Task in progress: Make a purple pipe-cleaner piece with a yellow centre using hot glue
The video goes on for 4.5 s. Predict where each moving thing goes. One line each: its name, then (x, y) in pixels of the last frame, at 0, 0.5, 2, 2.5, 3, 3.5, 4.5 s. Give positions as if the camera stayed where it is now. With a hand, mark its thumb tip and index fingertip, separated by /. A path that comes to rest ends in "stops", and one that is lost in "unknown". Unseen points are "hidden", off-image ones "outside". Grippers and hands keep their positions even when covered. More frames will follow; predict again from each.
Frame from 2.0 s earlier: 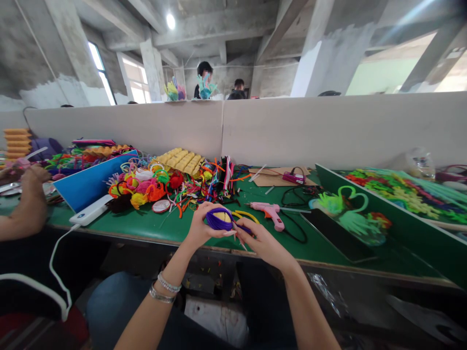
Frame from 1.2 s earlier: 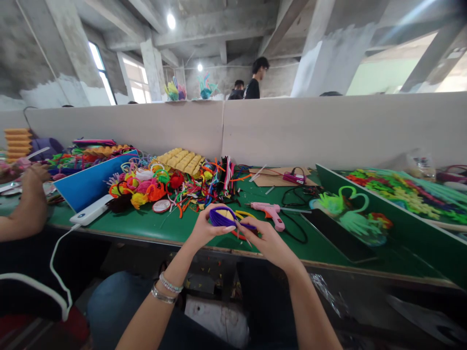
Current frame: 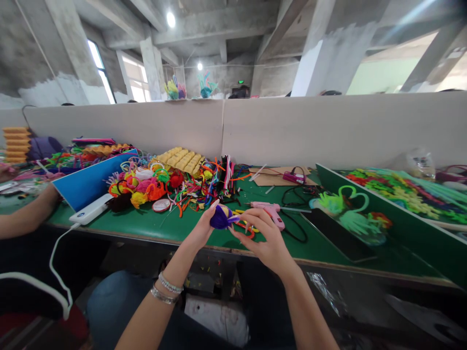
purple pipe-cleaner piece with yellow centre: (221, 217) (221, 214) (208, 206) (199, 196) (197, 198) (207, 205) hidden
scissors with red and yellow handles: (245, 225) (245, 225) (237, 221) (242, 215) (237, 220) (234, 221) (220, 208)
left hand: (213, 203)/(223, 203) (212, 201)/(220, 202) (219, 221)/(208, 196) (210, 202)/(197, 187) (206, 203)/(193, 192) (218, 215)/(205, 198) unknown
right hand: (236, 231)/(233, 219) (232, 233)/(230, 216) (235, 226)/(239, 214) (241, 220)/(247, 216) (227, 223)/(233, 213) (225, 224)/(232, 214) (212, 208)/(223, 208)

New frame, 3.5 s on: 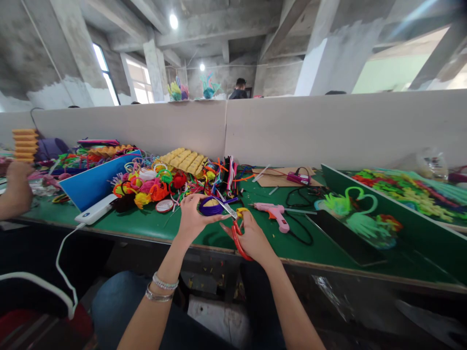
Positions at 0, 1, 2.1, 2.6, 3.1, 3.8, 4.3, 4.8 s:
purple pipe-cleaner piece with yellow centre: (211, 206) hidden (215, 206) (218, 211) (222, 215) (229, 210) (230, 210) (230, 205)
scissors with red and yellow handles: (238, 223) (223, 209) (245, 225) stops
right hand: (229, 226)/(235, 216) (215, 210)/(226, 209) (238, 219)/(239, 199) (224, 234)/(230, 200) (222, 230)/(225, 203) (231, 221)/(232, 199) (239, 217)/(231, 201) (233, 218)/(237, 196)

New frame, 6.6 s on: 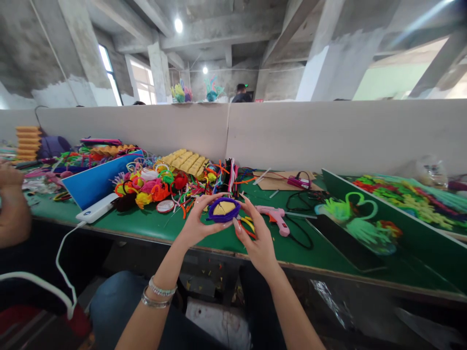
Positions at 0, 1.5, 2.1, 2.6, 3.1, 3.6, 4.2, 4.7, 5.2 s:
pink hot glue gun: (276, 215) (276, 215) (276, 215) (276, 215) (276, 214) (280, 210) (272, 201) (257, 204) (255, 205)
left hand: (227, 224)/(222, 195) (228, 225)/(222, 196) (226, 225)/(219, 196) (218, 226)/(229, 207) (226, 218)/(219, 201) (226, 217)/(216, 202) (226, 218)/(221, 200) (225, 221)/(225, 202) (227, 223)/(226, 204)
right hand: (236, 224)/(242, 198) (233, 229)/(251, 198) (238, 228)/(251, 199) (272, 214)/(278, 203) (271, 219)/(285, 215) (272, 217)/(284, 219) (261, 212)/(276, 205) (253, 214)/(264, 205) (254, 215)/(262, 206)

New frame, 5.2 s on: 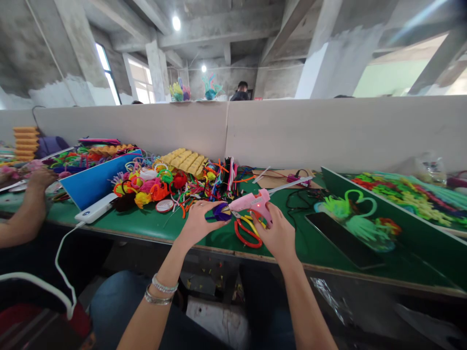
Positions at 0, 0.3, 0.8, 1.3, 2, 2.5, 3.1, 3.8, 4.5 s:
pink hot glue gun: (255, 203) (255, 203) (258, 202) (259, 202) (265, 200) (269, 199) (270, 200) (273, 201) (276, 201)
right hand: (253, 214)/(262, 204) (254, 214)/(261, 204) (257, 213)/(264, 204) (259, 213)/(265, 204) (264, 211)/(271, 203) (267, 211)/(275, 202) (262, 211)/(274, 203) (266, 211)/(275, 204) (271, 211)/(278, 204)

